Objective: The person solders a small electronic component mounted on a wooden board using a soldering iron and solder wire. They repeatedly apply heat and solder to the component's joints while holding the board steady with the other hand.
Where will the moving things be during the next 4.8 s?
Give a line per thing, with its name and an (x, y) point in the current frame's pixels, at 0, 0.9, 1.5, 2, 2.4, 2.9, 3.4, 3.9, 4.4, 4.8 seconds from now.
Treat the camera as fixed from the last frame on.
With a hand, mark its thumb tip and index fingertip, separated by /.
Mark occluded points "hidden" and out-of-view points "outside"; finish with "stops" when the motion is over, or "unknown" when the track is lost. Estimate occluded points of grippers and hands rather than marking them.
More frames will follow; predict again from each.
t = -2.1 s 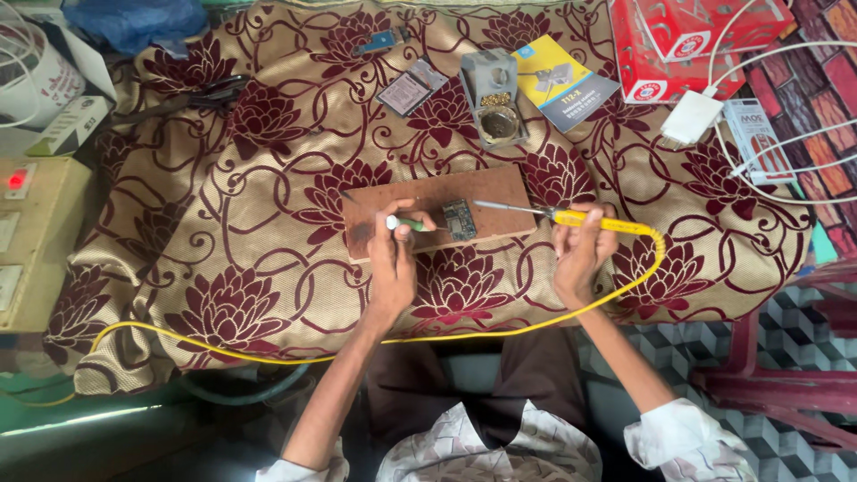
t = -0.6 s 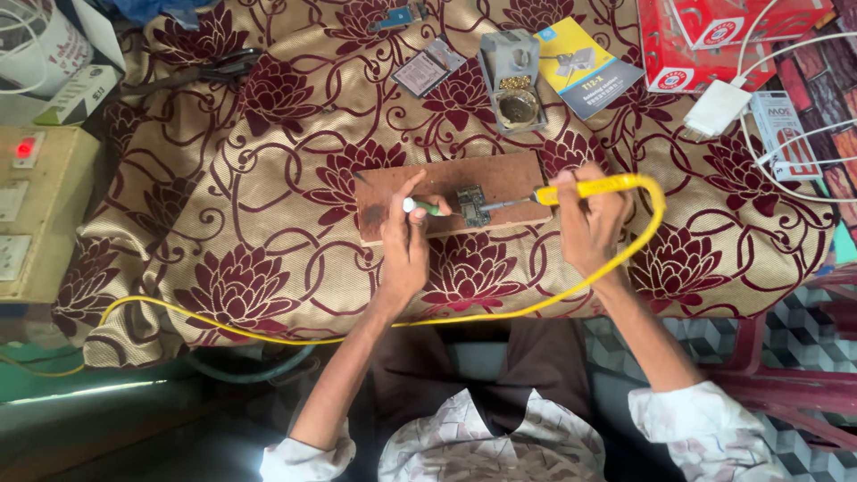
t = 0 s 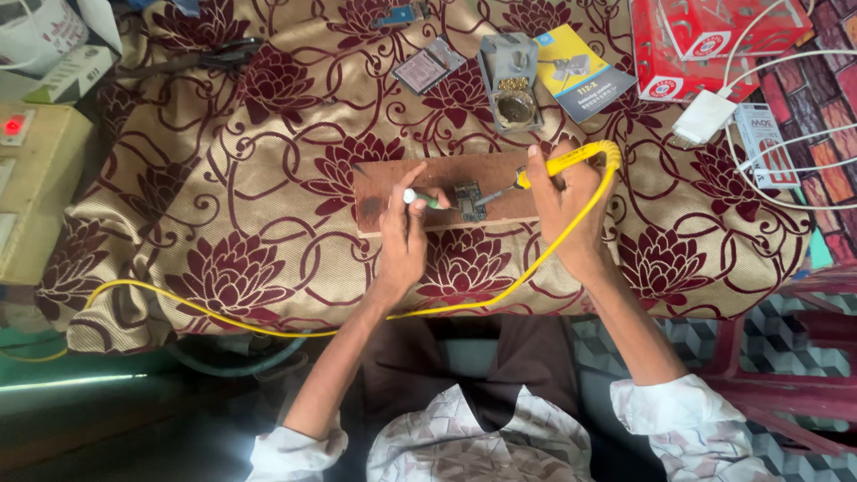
yellow soldering iron: (538, 171) (532, 147) (540, 171) (558, 185) (629, 174) (573, 136) (606, 191) (575, 218) (568, 217) (560, 206)
right hand: (529, 154)/(547, 186) (517, 139)/(535, 138) (519, 156)/(536, 174) (561, 173)/(562, 181) (637, 170)/(635, 161) (567, 119)/(567, 105) (636, 178)/(606, 178) (603, 197)/(577, 210) (588, 197)/(573, 211) (574, 191)/(567, 208)

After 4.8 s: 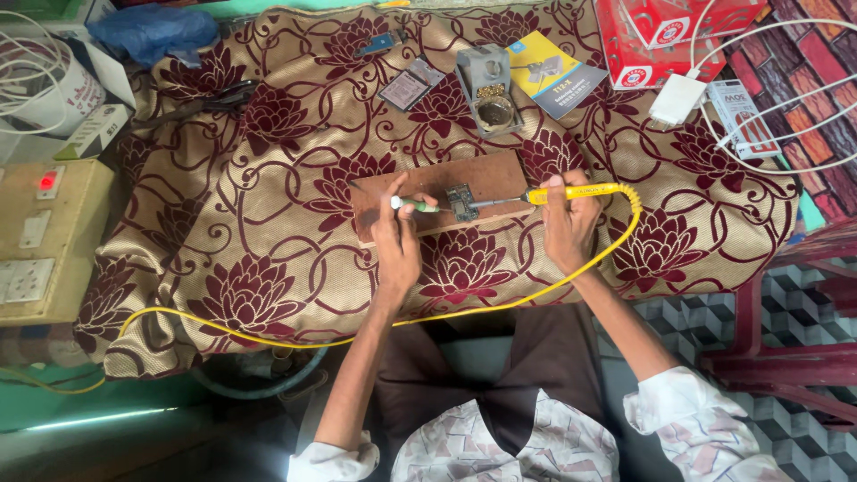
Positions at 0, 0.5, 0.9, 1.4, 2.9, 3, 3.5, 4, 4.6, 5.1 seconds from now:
yellow soldering iron: (542, 195) (518, 165) (508, 147) (525, 179) (564, 140) (570, 154) (558, 205) (555, 209) stops
left hand: (406, 203)/(405, 174) (407, 202)/(407, 172) (408, 202)/(407, 173) (409, 203)/(409, 172) (409, 200)/(406, 170) (409, 200)/(407, 171) (403, 199)/(403, 175) (401, 200)/(408, 190) (403, 201)/(413, 197) (410, 202)/(419, 200)
right hand: (552, 179)/(549, 196) (510, 151)/(527, 171) (484, 145)/(502, 158) (520, 166)/(529, 189) (554, 145)/(557, 122) (560, 158)/(564, 137) (577, 191)/(560, 195) (571, 200)/(557, 204) (567, 206)/(554, 211) (571, 206)/(558, 212)

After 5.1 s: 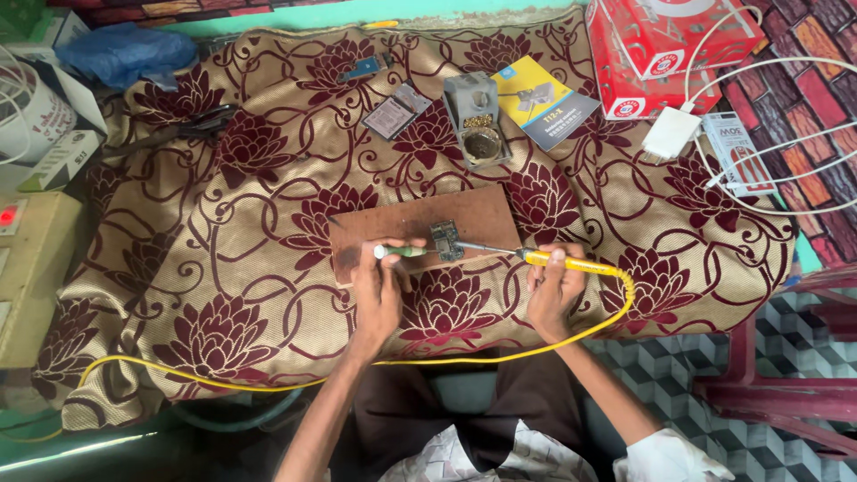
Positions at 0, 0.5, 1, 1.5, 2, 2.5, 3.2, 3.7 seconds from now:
yellow soldering iron: (540, 258) (537, 261) (527, 248) (496, 209) (507, 194) (513, 195) (519, 214) (566, 174)
green screwdriver with white cap: (396, 250) (393, 250) (396, 252) (394, 249) (393, 248) (392, 247) (394, 250) (371, 247)
left hand: (388, 249)/(398, 245) (384, 248)/(394, 243) (389, 250)/(398, 241) (389, 250)/(398, 242) (388, 248)/(396, 236) (388, 249)/(397, 233) (387, 253)/(395, 246) (363, 249)/(372, 243)
right hand: (558, 252)/(544, 255) (553, 254)/(542, 259) (532, 232)/(530, 242) (487, 197)/(501, 219) (486, 197)/(505, 184) (496, 194)/(509, 207) (502, 218)/(520, 231) (566, 172)/(565, 167)

